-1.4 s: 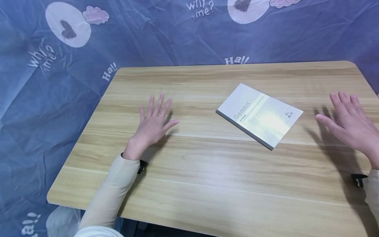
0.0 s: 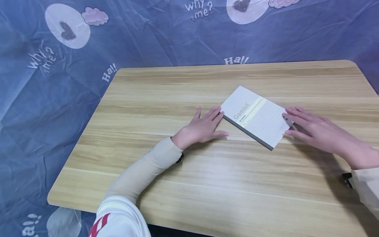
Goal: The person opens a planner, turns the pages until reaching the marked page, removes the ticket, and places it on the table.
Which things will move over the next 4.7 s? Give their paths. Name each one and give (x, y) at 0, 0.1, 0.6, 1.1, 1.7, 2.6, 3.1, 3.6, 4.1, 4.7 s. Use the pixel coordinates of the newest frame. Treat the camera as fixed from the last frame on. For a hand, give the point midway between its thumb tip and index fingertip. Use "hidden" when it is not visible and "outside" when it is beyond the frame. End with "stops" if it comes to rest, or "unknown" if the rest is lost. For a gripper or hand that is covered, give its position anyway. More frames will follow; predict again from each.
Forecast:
white lined notebook: (258, 117) (258, 117) (258, 118) (247, 121) (237, 123) (230, 122) stops
right hand: (292, 124) (292, 125) (291, 127) (282, 141) (265, 156) (255, 161) (254, 151) (256, 118) unknown

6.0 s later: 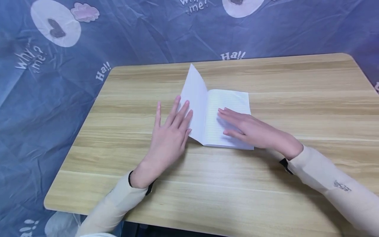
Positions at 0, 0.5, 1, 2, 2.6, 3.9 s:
left hand: (195, 120) (184, 123) (189, 133) unknown
right hand: (225, 123) (242, 136) (244, 144) (245, 129) (249, 104) (209, 108)

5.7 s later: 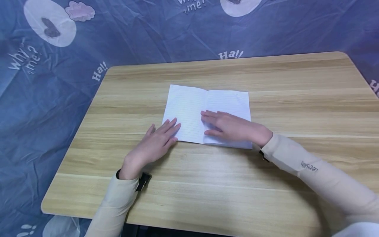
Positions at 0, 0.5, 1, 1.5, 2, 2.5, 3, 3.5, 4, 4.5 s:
right hand: (207, 125) (221, 103) (232, 93) (236, 91) (247, 93) (247, 105) (235, 102) (212, 109) (202, 122) (201, 127)

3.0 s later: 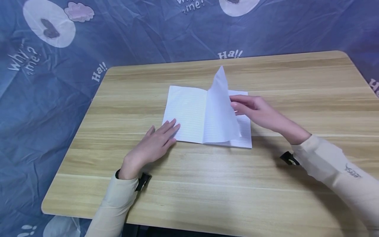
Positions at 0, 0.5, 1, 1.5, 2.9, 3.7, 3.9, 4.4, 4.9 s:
left hand: (181, 133) (176, 128) (166, 115) unknown
right hand: (234, 101) (211, 109) (202, 121) (200, 127) (231, 92) (241, 90) (243, 90) (247, 93) (248, 103)

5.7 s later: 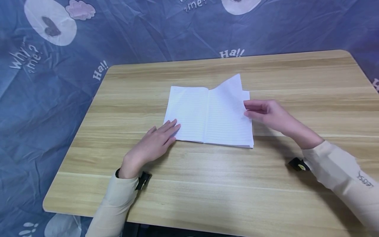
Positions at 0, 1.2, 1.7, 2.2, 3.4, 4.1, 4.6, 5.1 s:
left hand: (181, 133) (171, 129) (175, 124) unknown
right hand: (249, 108) (215, 112) (206, 122) (204, 131) (231, 97) (235, 89) (244, 89) (250, 92)

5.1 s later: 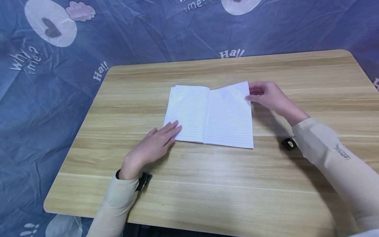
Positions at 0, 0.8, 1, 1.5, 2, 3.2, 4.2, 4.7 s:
right hand: (250, 93) (250, 106) (249, 105) (231, 102) (214, 109) (201, 134) (237, 95) (234, 98)

